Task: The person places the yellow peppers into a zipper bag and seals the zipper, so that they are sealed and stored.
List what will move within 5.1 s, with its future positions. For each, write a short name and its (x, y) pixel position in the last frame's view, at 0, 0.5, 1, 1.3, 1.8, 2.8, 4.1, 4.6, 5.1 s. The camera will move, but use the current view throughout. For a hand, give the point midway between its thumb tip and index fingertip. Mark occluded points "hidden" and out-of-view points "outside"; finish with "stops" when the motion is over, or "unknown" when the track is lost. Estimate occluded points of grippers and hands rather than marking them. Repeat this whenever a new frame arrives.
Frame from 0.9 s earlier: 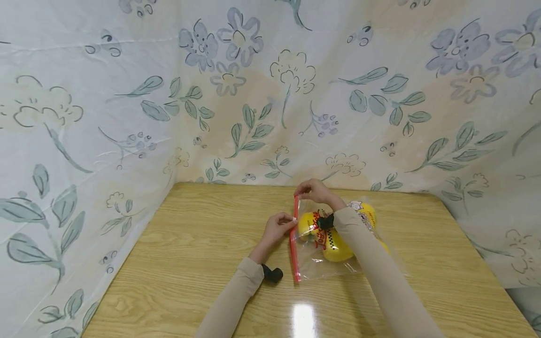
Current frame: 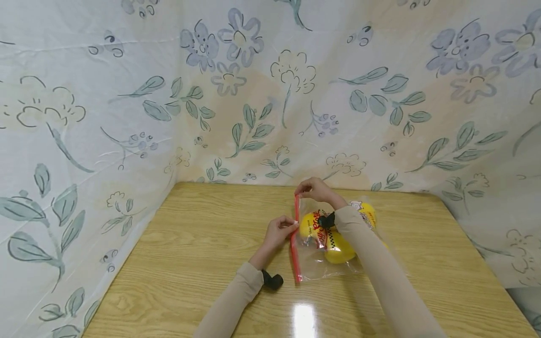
left hand: (300, 226) (299, 229) (300, 232) (301, 234) (301, 238) (302, 250) (302, 252) (301, 255) (300, 257)

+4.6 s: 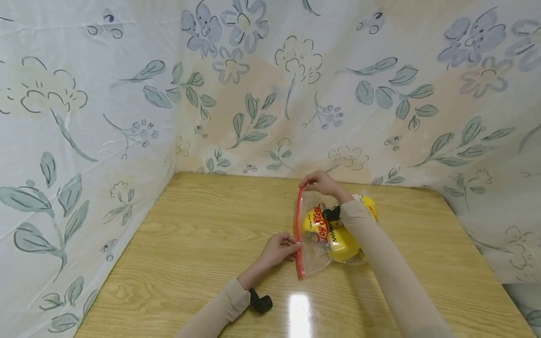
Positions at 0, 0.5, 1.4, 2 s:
left hand: (301, 248) (301, 250) (301, 264) (303, 266)

